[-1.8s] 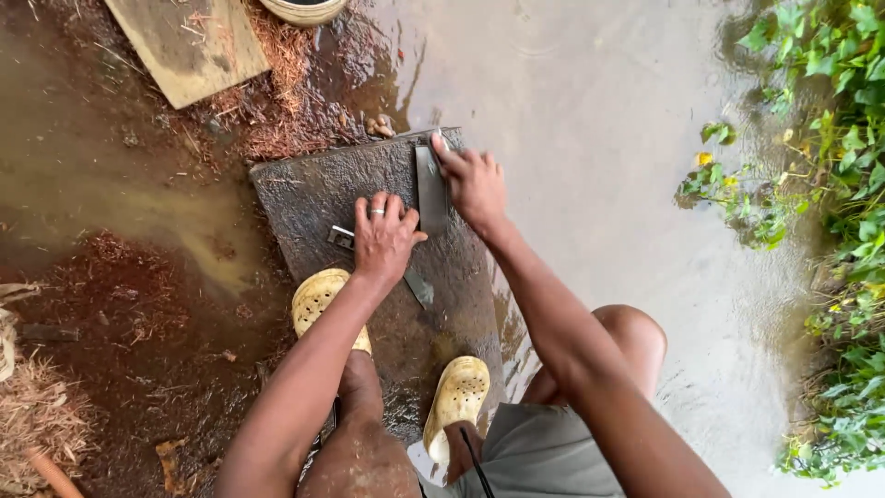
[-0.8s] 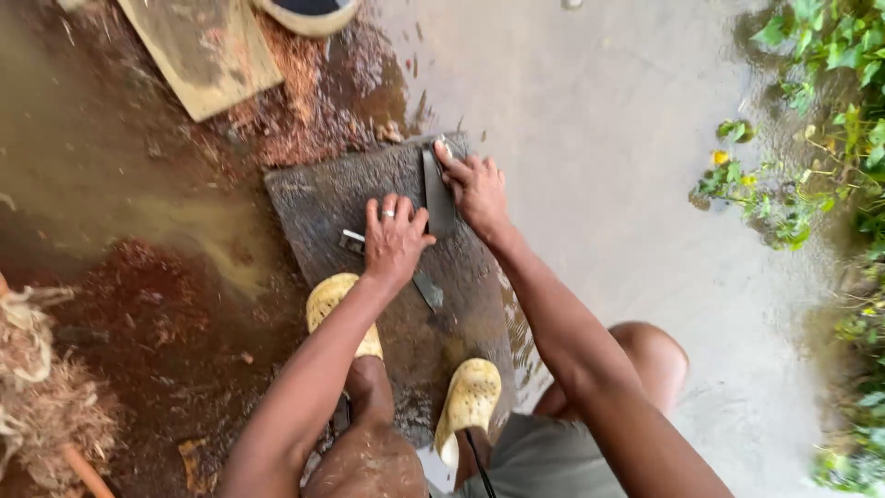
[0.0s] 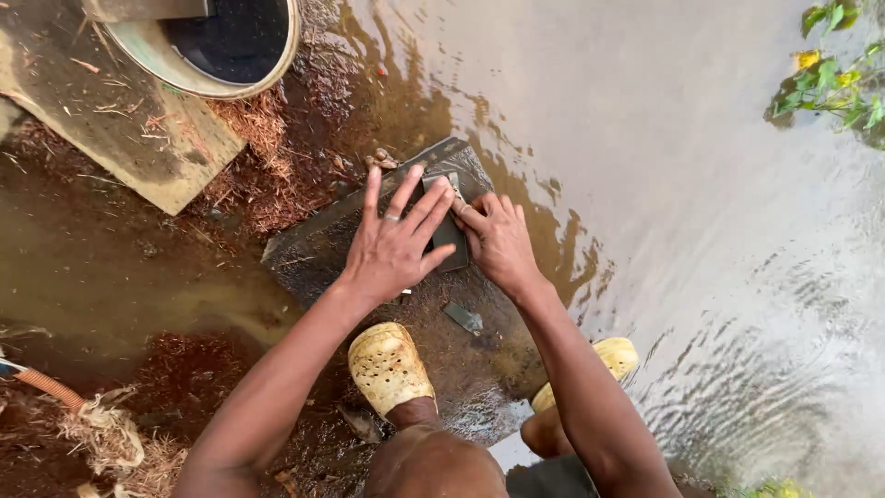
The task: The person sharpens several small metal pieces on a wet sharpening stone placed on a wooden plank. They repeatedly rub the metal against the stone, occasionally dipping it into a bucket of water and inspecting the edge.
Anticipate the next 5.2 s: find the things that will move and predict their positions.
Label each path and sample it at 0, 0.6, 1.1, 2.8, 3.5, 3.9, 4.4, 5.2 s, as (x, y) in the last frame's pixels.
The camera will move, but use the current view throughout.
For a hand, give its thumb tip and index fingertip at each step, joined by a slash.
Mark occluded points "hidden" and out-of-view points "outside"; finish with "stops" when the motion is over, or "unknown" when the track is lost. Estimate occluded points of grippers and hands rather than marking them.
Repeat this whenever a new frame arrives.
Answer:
small slotted metal blade: (454, 190) (458, 196) (452, 211) hidden hidden (463, 218) (455, 190) hidden
left hand: (458, 254)/(452, 195) (455, 240)/(457, 202) (476, 259)/(453, 209) (478, 248)/(445, 194) (457, 283)/(441, 248) (464, 255)/(463, 214) (476, 240)/(448, 195) (482, 259)/(450, 205)
right hand: (460, 228)/(449, 209) (463, 230)/(456, 204) (464, 230)/(449, 213) (472, 221)/(460, 213) (470, 246)/(472, 212) (464, 234)/(457, 212) (465, 214)/(449, 192) (467, 224)/(446, 203)

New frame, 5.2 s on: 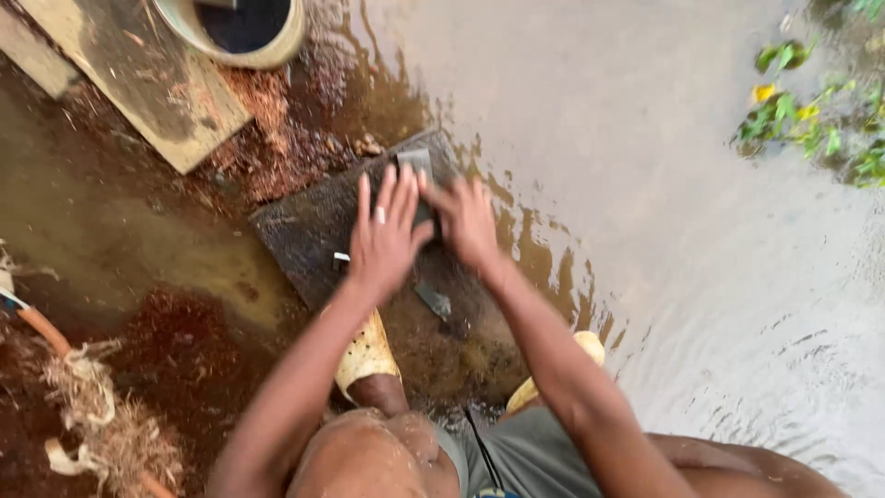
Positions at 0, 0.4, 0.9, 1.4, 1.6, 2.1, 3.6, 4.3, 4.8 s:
left hand: (441, 228)/(417, 181) (443, 254)/(416, 206) (442, 239)/(418, 189) (449, 243)/(421, 185) (447, 229)/(418, 172) (456, 266)/(418, 200) (456, 256)/(420, 194) (455, 242)/(421, 183) (464, 260)/(426, 199)
right hand: (439, 209)/(419, 186) (440, 235)/(420, 209) (450, 215)/(421, 183) (444, 208)/(426, 180) (429, 208)/(421, 171) (443, 216)/(429, 192) (440, 214)/(421, 192) (428, 234)/(426, 181) (444, 217)/(435, 199)

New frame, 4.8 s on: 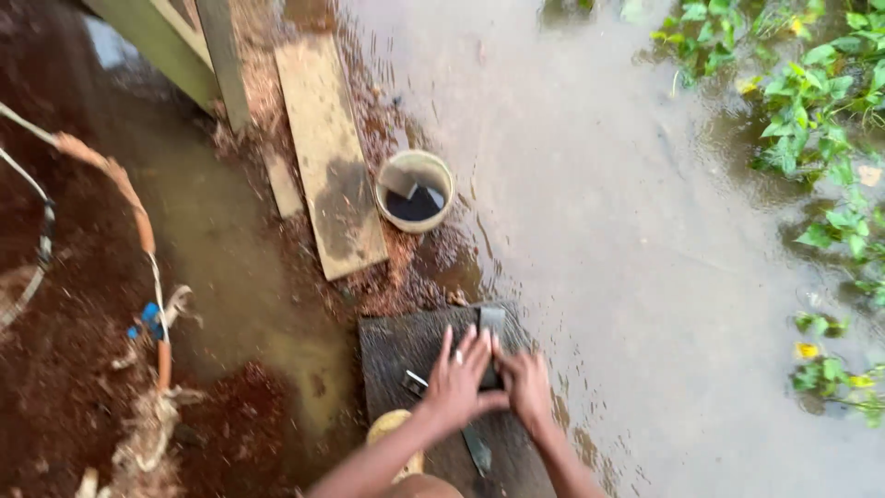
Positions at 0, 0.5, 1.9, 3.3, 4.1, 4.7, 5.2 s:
left hand: (515, 400)/(495, 342) (510, 395)/(495, 336) (514, 390)/(494, 332) (510, 397)/(494, 336) (508, 369)/(494, 314) (507, 398)/(495, 336) (507, 391)/(489, 333)
right hand: (502, 365)/(497, 349) (498, 365)/(490, 337) (502, 356)/(496, 341) (486, 382)/(495, 344) (497, 335)/(495, 315) (499, 364)/(497, 343) (503, 349)/(491, 328)

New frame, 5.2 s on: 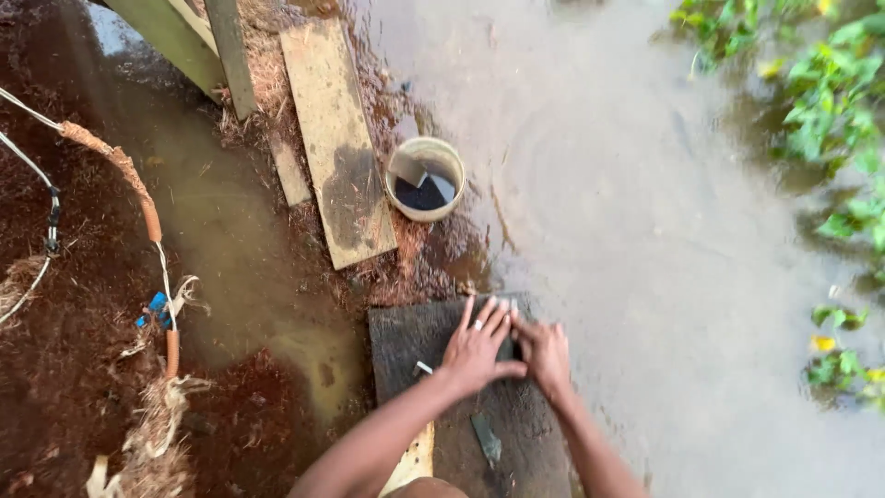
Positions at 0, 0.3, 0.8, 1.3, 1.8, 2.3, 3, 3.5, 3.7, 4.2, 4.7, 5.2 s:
small slotted metal blade: (513, 311) hidden hidden hidden hidden hidden (622, 336) (667, 360) (575, 335) (534, 348) (532, 350) (523, 356)
left hand: (529, 378)/(509, 320) (534, 365)/(512, 307) (530, 404)/(508, 344) (531, 378)/(513, 319) (535, 385)/(509, 329) (527, 416)/(504, 359) (429, 378)/(418, 347) (417, 377)/(408, 361) (461, 366)/(458, 345) (541, 357)/(531, 341) (532, 345)/(529, 342) (525, 345)/(533, 310)
right hand: (521, 336)/(509, 315) (519, 324)/(511, 304) (514, 372)/(504, 348) (502, 369)/(514, 337) (496, 382)/(505, 334) (511, 382)/(499, 366) (616, 348)/(619, 343) (653, 369)/(659, 366) (572, 341)/(580, 335) (532, 367)/(537, 352) (529, 367)/(534, 352) (535, 373)/(539, 357)

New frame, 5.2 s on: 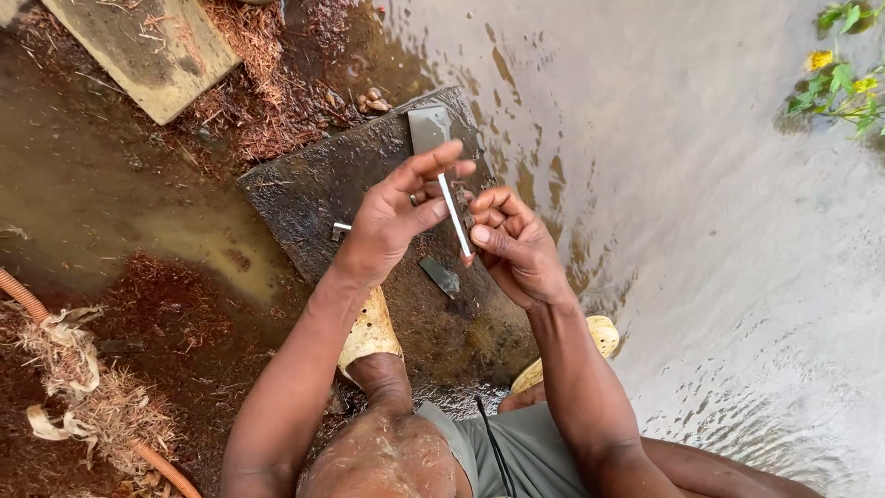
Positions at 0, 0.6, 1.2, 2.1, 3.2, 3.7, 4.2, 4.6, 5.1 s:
small slotted metal blade: (455, 214) (459, 193) (462, 192) (435, 182) (427, 114) (436, 181) (437, 137) (428, 120) (434, 182)
left hand: (454, 205)/(458, 144) (434, 205)/(427, 199) (433, 201)/(432, 188) (403, 249)/(421, 208) (407, 253)/(421, 204) stops
right hand: (475, 231)/(478, 205) (480, 204)/(478, 199) (476, 202)/(477, 200) (441, 198)/(441, 186) (424, 124)/(427, 109) (432, 194)/(434, 190) (434, 154)/(433, 141) (427, 137)/(428, 120) (433, 198)/(428, 179)

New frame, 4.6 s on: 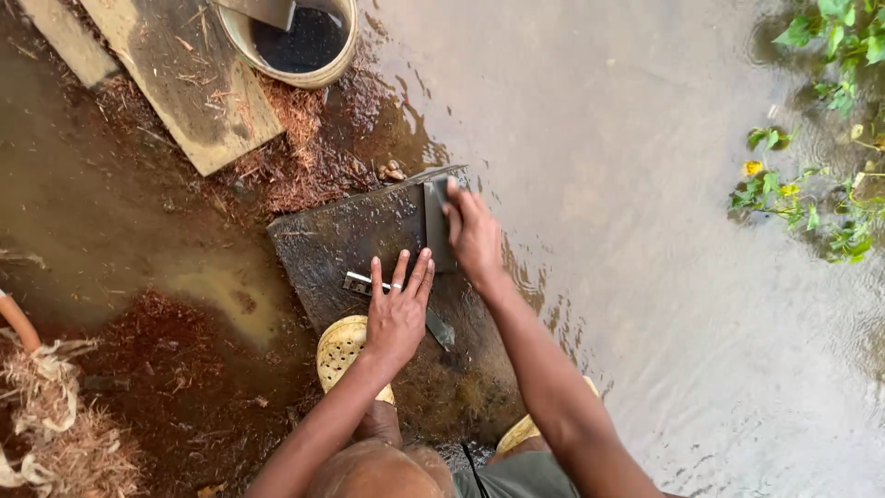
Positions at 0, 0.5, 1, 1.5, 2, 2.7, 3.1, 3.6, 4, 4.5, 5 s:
small slotted metal blade: (445, 195) (444, 246) (448, 211) (443, 228) (441, 226) (442, 219) (440, 191) (442, 235) (442, 242) (449, 187) (444, 249)
right hand: (443, 208)/(445, 195) (442, 260)/(439, 243) (456, 221)/(450, 206) (448, 240)/(438, 232) (446, 235)/(440, 221) (446, 229)/(442, 214) (442, 201)/(441, 182) (450, 249)/(440, 234) (443, 256)/(443, 236) (447, 199)/(447, 181) (444, 262)/(444, 246)

